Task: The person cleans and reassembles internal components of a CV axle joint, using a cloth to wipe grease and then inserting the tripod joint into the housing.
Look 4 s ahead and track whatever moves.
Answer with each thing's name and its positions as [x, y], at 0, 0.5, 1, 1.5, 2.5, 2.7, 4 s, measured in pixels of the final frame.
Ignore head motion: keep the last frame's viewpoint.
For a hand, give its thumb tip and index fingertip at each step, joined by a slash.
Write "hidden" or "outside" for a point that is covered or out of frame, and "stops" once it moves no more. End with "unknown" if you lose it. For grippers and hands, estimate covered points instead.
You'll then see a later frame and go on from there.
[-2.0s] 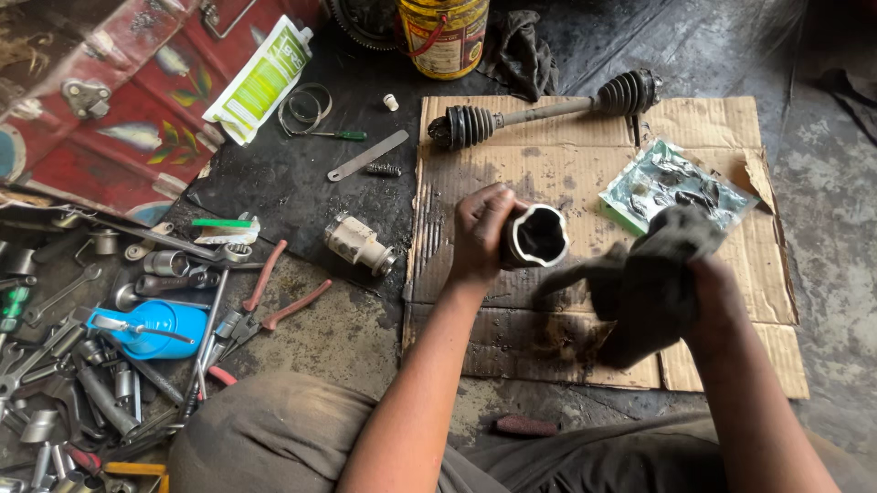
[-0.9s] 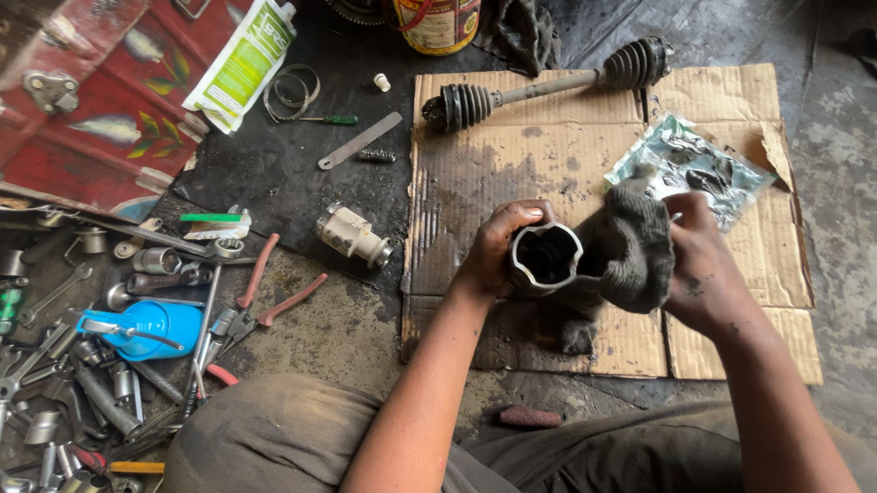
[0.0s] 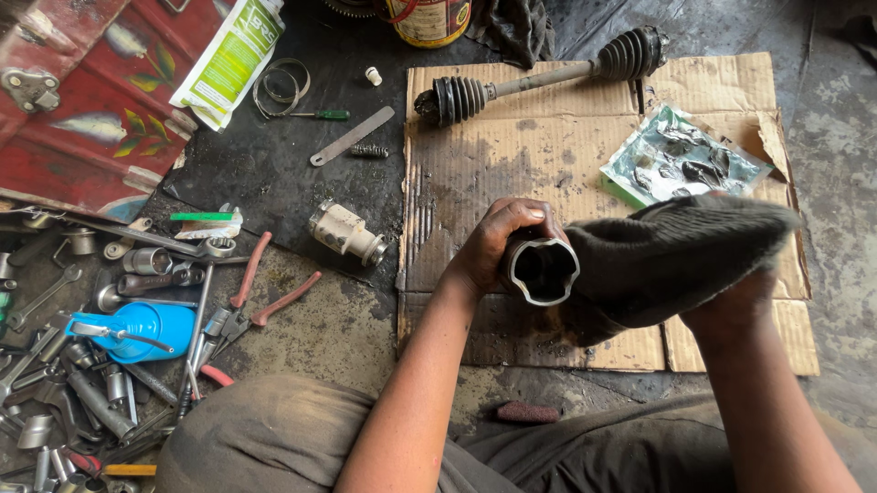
steel CV joint housing with splined shaft: [541, 268] [529, 270] [550, 279] [542, 259] [522, 271] [527, 281] [557, 285]
dark grey knitted cloth: [665, 260] [557, 294] [551, 325] [568, 306] [532, 307] [535, 318] [563, 314]
left hand: [536, 213]/[551, 239] [543, 229]/[539, 248] [572, 257]/[563, 256] [548, 204]/[532, 236] [546, 223]/[515, 247] [556, 230]/[526, 248] [591, 236]/[547, 270]
right hand: [762, 231]/[699, 218] [575, 352]/[571, 342] [539, 376]/[541, 370] [573, 330]/[582, 307] [541, 317]/[545, 318] [514, 339]/[514, 307] [554, 338]/[599, 353]

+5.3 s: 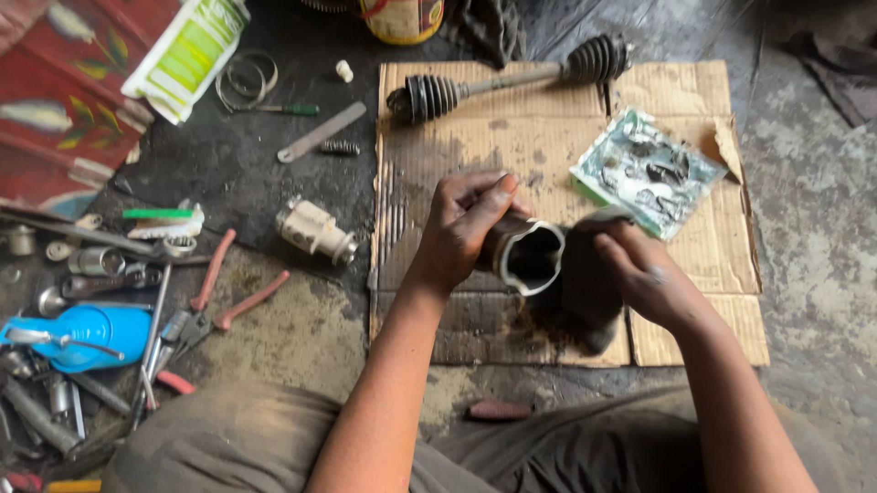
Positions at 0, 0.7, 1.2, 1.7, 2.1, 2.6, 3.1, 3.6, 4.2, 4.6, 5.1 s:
steel CV joint housing with splined shaft: [522, 253] [522, 256] [518, 249] [512, 233] [507, 221] [507, 233] [514, 250] [489, 272] [494, 205] stops
dark grey knitted cloth: [592, 278] [577, 294] [581, 265] [581, 265] [581, 265] [581, 265] [567, 290] [594, 283] stops
left hand: [508, 187]/[522, 213] [526, 200]/[523, 211] [520, 192]/[517, 200] [501, 181]/[495, 209] [484, 166]/[491, 198] [489, 175]/[504, 201] [496, 188]/[513, 209] [492, 192]/[512, 238] [415, 171]/[517, 164] [435, 175]/[507, 168] [448, 178]/[496, 183]
right hand: [603, 241]/[588, 226] [589, 253]/[596, 237] [575, 306]/[532, 266] [523, 315]/[559, 233] [528, 303]/[565, 221] [543, 282]/[573, 213] [557, 270]/[567, 251] [559, 280]/[565, 228] [527, 262]/[520, 254] [532, 255]/[524, 262] [525, 255]/[520, 258]

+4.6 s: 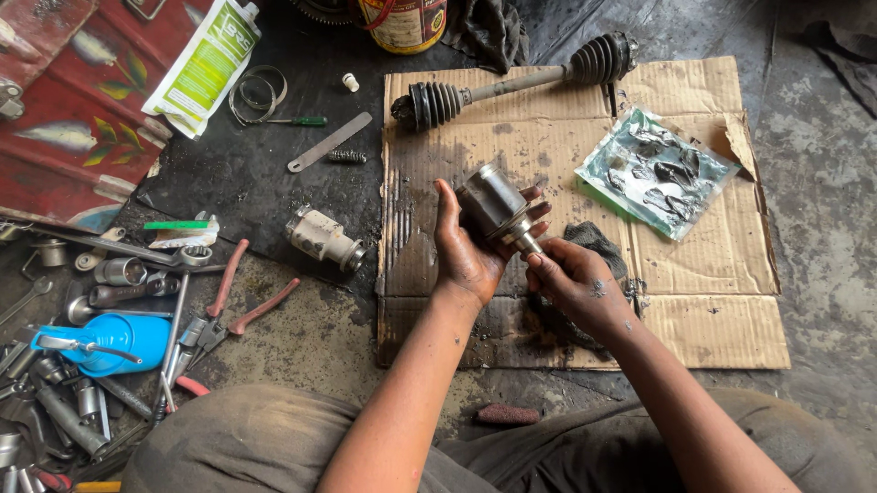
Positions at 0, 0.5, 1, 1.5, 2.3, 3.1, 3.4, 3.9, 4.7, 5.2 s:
steel CV joint housing with splined shaft: [496, 208] [497, 209] [515, 218] [529, 259] [524, 249] [500, 222] [499, 223] [489, 217] [491, 224] [491, 224]
dark grey knitted cloth: [588, 267] [588, 267] [586, 300] [550, 277] [608, 251] [582, 352] stops
reddish-brown sandpaper roll: [508, 414] [508, 414] [508, 414] [508, 414] [508, 414] [508, 414] hidden hidden [576, 338] [585, 345]
left hand: [432, 183]/[505, 173] [446, 185]/[496, 188] [464, 163]/[506, 205] [476, 183]/[540, 164] [513, 177]/[525, 179] [515, 218]/[445, 175] [514, 217]/[451, 176] [509, 214]/[450, 183] [325, 164]/[306, 115] [338, 157]/[319, 148]
right hand: [532, 258]/[525, 265] [526, 258]/[522, 261] [567, 256]/[578, 258] [555, 285]/[562, 260] [674, 237]/[673, 226] [597, 286]/[612, 300] [499, 435]/[507, 427] [493, 428]/[492, 413] [555, 294]/[563, 272] [547, 289]/[550, 266]

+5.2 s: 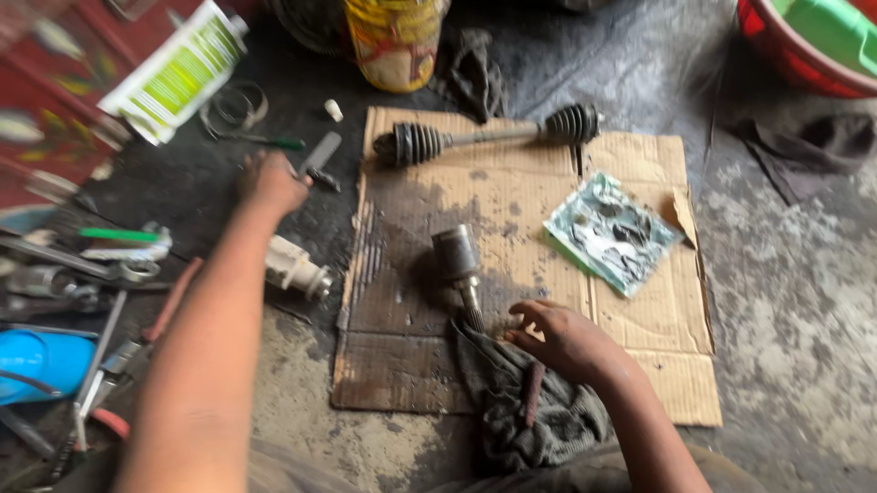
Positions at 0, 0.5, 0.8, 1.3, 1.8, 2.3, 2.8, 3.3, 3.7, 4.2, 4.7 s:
dark grey knitted cloth: [528, 400] [528, 400] [528, 400] [528, 400] [548, 412] [503, 434] [452, 430] [425, 389] [428, 390] [413, 306] [122, 188]
flat metal strip with hole: [315, 157] [310, 165] [568, 309] [639, 391] [644, 330] [679, 295] [672, 327] [614, 394] outside stops
reddish-brown sandpaper roll: [533, 393] [533, 393] [533, 393] [533, 393] [533, 393] hidden hidden hidden hidden hidden [402, 388]
left hand: [304, 181]/[284, 170] [316, 153]/[311, 148] [517, 277]/[498, 224] [503, 371]/[496, 322] [522, 453]/[553, 397] [550, 454]/[547, 427] [544, 470]/[551, 453] [483, 440]/[496, 422] [472, 433]/[486, 416] [386, 188]/[386, 181] outside
right hand: [506, 337]/[509, 314] [522, 315]/[527, 297] [548, 297]/[528, 295] [592, 285]/[544, 294] [631, 264]/[585, 263] [675, 249]/[626, 244] [653, 258]/[602, 260] [547, 311]/[531, 321] [457, 412]/[435, 387] [471, 403]/[450, 373] [411, 411]/[429, 391]

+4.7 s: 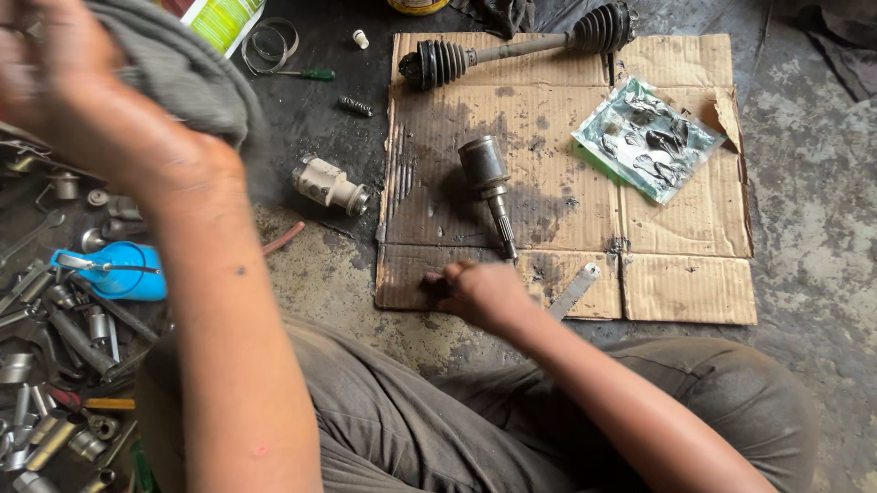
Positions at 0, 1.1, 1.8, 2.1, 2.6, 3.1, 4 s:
dark grey knitted cloth: [185, 75] [526, 207] [567, 286] [706, 216] [839, 236] [807, 229] [659, 237]
flat metal strip with hole: [570, 297] [570, 297] [569, 310] [569, 312] [569, 315] [612, 226] [675, 115]
reddish-brown sandpaper roll: [434, 278] [682, 299] [682, 299] [682, 299] [682, 299] [682, 299] hidden
left hand: outside [517, 119]/[541, 109] [773, 456]/[734, 481] [652, 355]/[682, 355] [571, 274]/[627, 282] [575, 222]/[583, 215] [591, 217]/[592, 215]
right hand: [445, 300]/[461, 285] [607, 158]/[574, 143] [593, 222]/[560, 212] [740, 178]/[699, 155] [860, 175]/[829, 141] [843, 178]/[834, 138] [577, 220]/[596, 166]

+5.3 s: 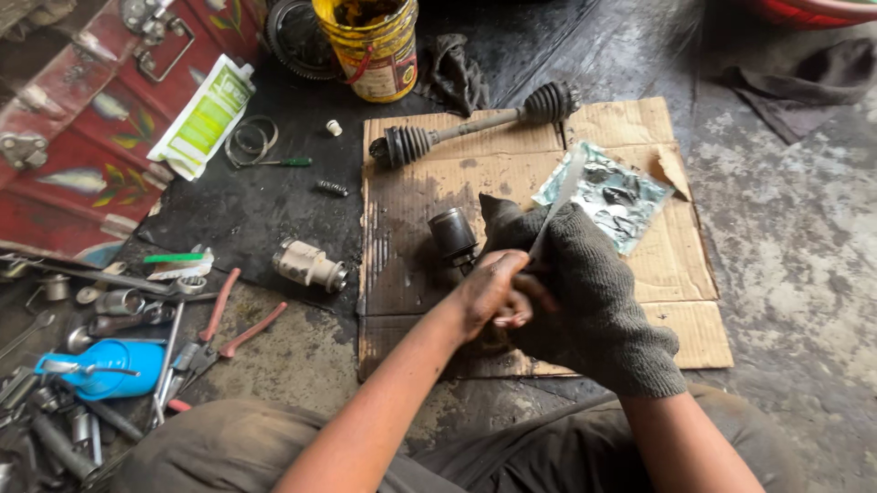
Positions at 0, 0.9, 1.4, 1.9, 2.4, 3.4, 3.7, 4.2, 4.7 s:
steel CV joint housing with splined shaft: [455, 237] [455, 237] [455, 237] [455, 237] [455, 237] [433, 260] [442, 253] stops
dark grey knitted cloth: [589, 294] [565, 284] [568, 295] [634, 315] [625, 312] [598, 303] stops
flat metal strip with hole: [559, 203] [547, 190] [511, 195] [429, 206] [450, 206] [494, 253] [476, 256] [472, 248] [464, 242]
left hand: [521, 252]/[531, 265] [500, 234]/[506, 233] [505, 223]/[501, 211] [421, 182]/[433, 192] [446, 189]/[452, 199] [412, 255]/[459, 224] [422, 267]/[451, 221] [413, 260]/[450, 219] [420, 231]/[450, 221]
right hand: [539, 238]/[542, 234] [528, 221]/[502, 223] [505, 255]/[514, 249] [538, 264]/[535, 228] [631, 278]/[633, 243] [498, 255]/[514, 269] [476, 256]/[506, 270] [466, 243]/[499, 266] [465, 241]/[495, 265]

